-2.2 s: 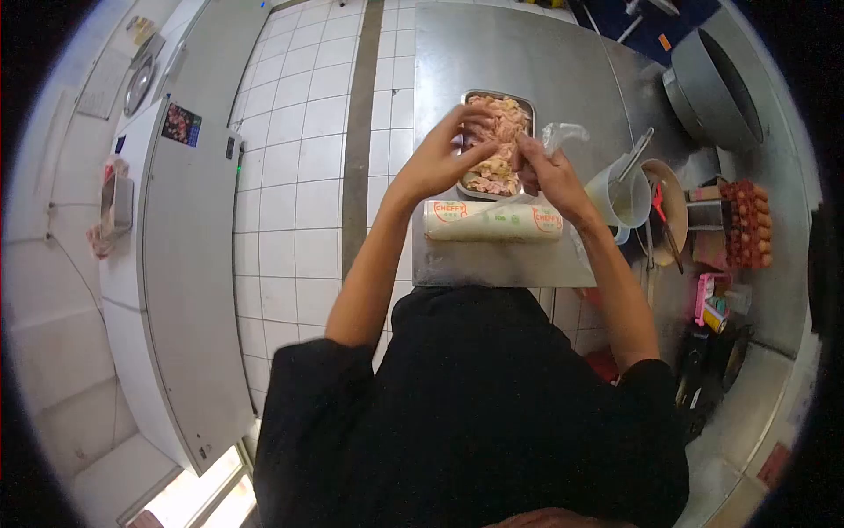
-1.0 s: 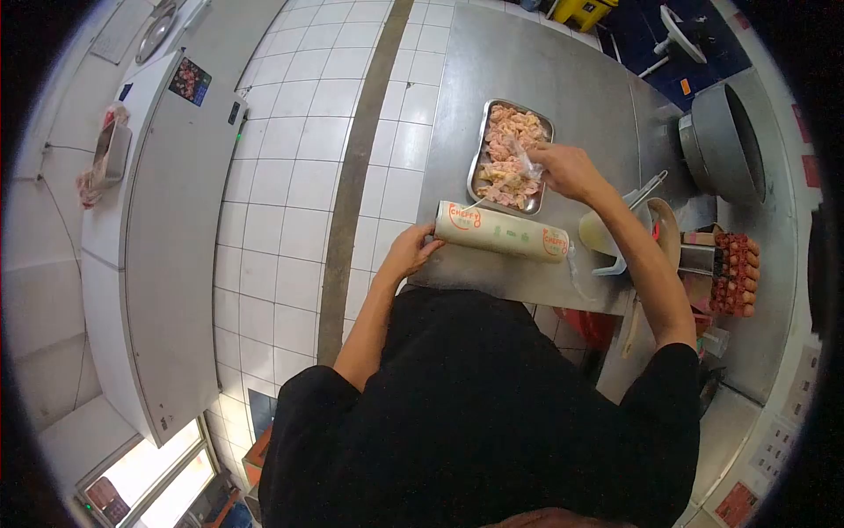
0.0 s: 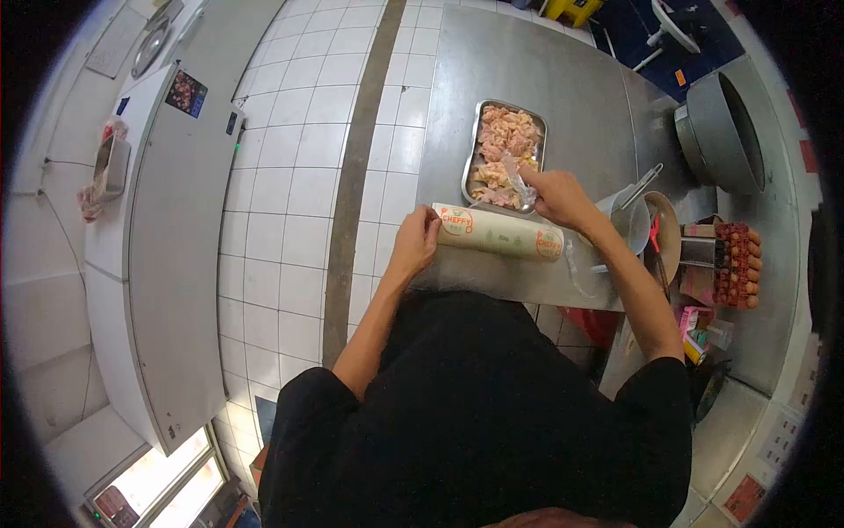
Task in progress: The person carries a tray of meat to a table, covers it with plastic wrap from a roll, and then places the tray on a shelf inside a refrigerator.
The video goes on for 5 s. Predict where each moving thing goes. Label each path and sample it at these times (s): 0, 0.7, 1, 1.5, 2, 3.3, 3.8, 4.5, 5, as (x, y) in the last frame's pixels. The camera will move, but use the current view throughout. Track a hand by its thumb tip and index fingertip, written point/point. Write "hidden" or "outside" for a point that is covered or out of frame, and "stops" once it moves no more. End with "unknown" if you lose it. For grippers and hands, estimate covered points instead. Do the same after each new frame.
roll of plastic wrap: (497, 234) (491, 229) (492, 228) (497, 206) (492, 228) (495, 242) (494, 230) stops
clear sheet of plastic wrap: (509, 185) (514, 182) (523, 178) (542, 166) (586, 181) (682, 210) (692, 180) (602, 55) (539, 72)
left hand: (438, 219)/(433, 217) (440, 203)/(443, 209) (446, 194)/(447, 197) (456, 180)/(460, 182) (474, 167)/(483, 173) (543, 131)/(575, 146) (583, 62)/(610, 73) outside (507, 18)/(507, 25)
right hand: (536, 196)/(528, 181) (534, 198)/(527, 181) (530, 191)/(541, 183) (571, 175)/(580, 162) (646, 171)/(669, 168) (792, 188)/(797, 179) unknown

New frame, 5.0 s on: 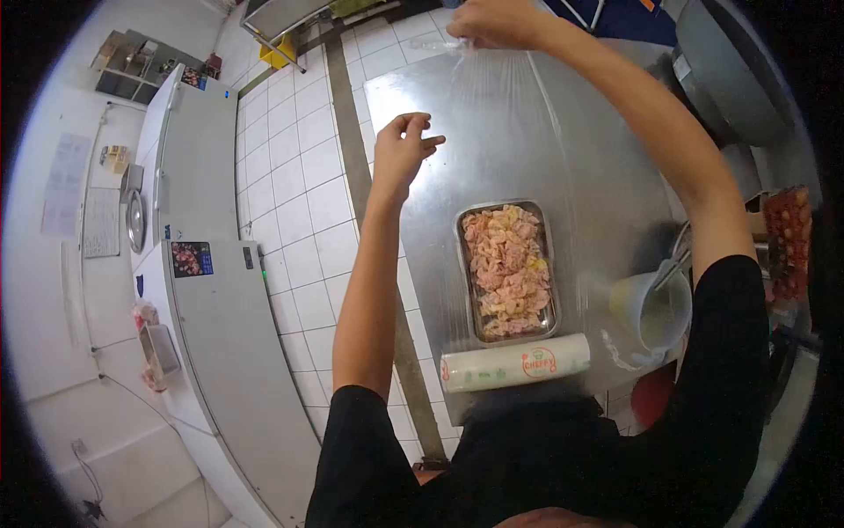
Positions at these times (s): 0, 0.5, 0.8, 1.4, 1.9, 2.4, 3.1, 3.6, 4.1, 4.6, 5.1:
metal tray of raw chicken pieces: (508, 271) (508, 271) (510, 268) (507, 267) (502, 275) (509, 290) (509, 294) (527, 317) (534, 348) (553, 407) (522, 387)
roll of plastic wrap: (514, 363) (514, 363) (514, 363) (514, 363) (514, 363) (514, 363) (544, 345) (509, 363) (502, 385) (510, 337) (518, 268)
clear sheet of plastic wrap: (501, 172) (500, 200) (511, 201) (511, 258) (505, 272) (510, 292) hidden hidden hidden hidden hidden
left hand: (420, 118)/(428, 120) (470, 190)/(469, 188) (487, 200)/(481, 205) (484, 212)/(477, 219) (455, 216)/(449, 227) (435, 257)/(455, 251) (456, 294)/(478, 286) (475, 304)/(490, 298) (485, 323)/(492, 325) (529, 383)/(527, 370) (495, 371)/(502, 363)
right hand: (471, 42)/(475, 32) (482, 114)/(478, 110) (486, 118)/(481, 112) (538, 220)/(536, 211) (551, 247)/(536, 257) (559, 267)/(537, 282) (548, 384)/(554, 376) (593, 313)/(592, 303) (534, 356)/(526, 334) (536, 373)/(532, 348) (559, 315)/(542, 297)

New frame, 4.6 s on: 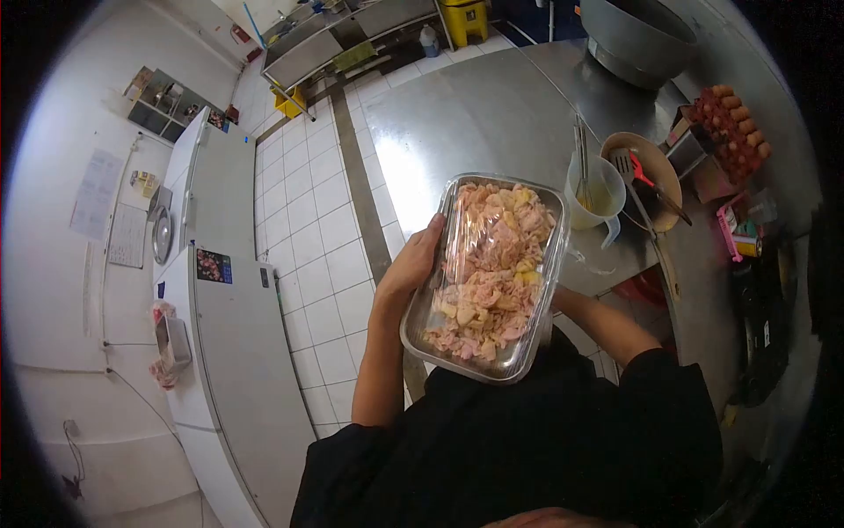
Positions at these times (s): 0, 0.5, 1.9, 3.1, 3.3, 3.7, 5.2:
metal tray of raw chicken pieces: (488, 275) (468, 278) (470, 283) (475, 283) (477, 280) (429, 280) (458, 257)
roll of plastic wrap: (474, 278) (464, 207) (474, 207) (460, 203) (463, 205) (460, 183) (735, 242)
left hand: (437, 214)/(453, 237) (426, 238)/(443, 253) (433, 253)/(437, 262) (455, 225)/(451, 226) (463, 226)/(456, 226) (447, 209)/(439, 210) (412, 243)/(392, 241)
right hand: (498, 299)/(492, 280) (493, 222)/(484, 219) (501, 224)/(493, 189) (466, 222)/(460, 184) (469, 225)/(464, 186) (462, 209)/(477, 170) (725, 234)/(752, 246)

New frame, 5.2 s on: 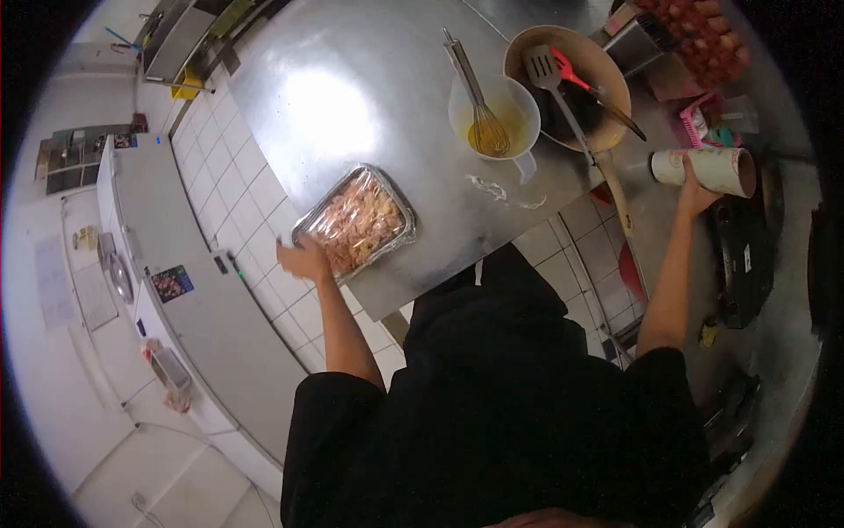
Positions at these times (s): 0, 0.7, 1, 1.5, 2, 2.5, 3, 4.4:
metal tray of raw chicken pieces: (356, 223) (361, 233) (362, 272) (350, 401) (364, 356) (377, 353) (387, 341) (400, 280)
roll of plastic wrap: (703, 170) (698, 154) (698, 154) hidden hidden hidden hidden hidden
glass refrigerator door: hidden hidden hidden outside outside outside outside (319, 130)
left hand: (304, 229)/(285, 233) (315, 278)/(334, 273) (345, 319)/(347, 316) (349, 469)/(362, 440) (391, 402)/(388, 379) (420, 375)/(411, 357) (428, 354)/(423, 344) (413, 314)/(410, 308)
right hand: (689, 152)/(725, 170) (689, 184)/(701, 183) (426, 237)/(431, 227) (306, 362)/(318, 360) (313, 338)/(327, 340) (327, 355)/(341, 353) (300, 333)/(308, 334) (379, 186)/(370, 171)

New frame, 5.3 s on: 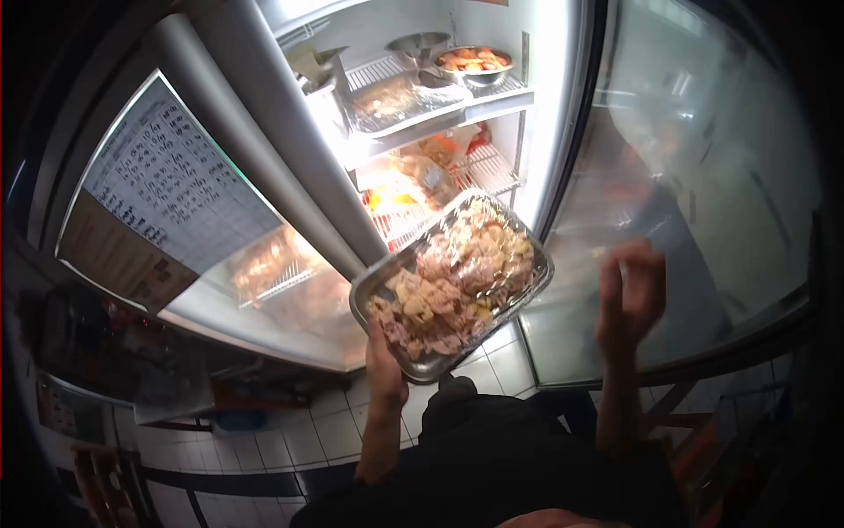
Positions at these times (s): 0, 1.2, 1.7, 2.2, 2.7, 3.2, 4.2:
metal tray of raw chicken pieces: (451, 284) (440, 187) (413, 127) (410, 117) (416, 117) (416, 117) hidden
glass refrigerator door: (673, 205) (673, 205) (673, 205) (673, 205) (673, 205) (671, 257) hidden
shallow metal tray covered in film: (406, 102) (370, 73) (369, 71) (375, 82) (396, 91) (396, 91) hidden
left hand: (373, 320)/(397, 306) (381, 230)/(379, 217) (383, 132)/(378, 142) (379, 128)/(387, 137) (390, 131)/(409, 123) (509, 399)/(515, 395) (594, 382)/(590, 378)
right hand: (606, 261)/(616, 259) (406, 70)/(396, 53) (391, 69)/(381, 47) (396, 89)/(386, 75) (432, 286)/(442, 262) (546, 430)/(572, 411) (665, 425)/(662, 426)

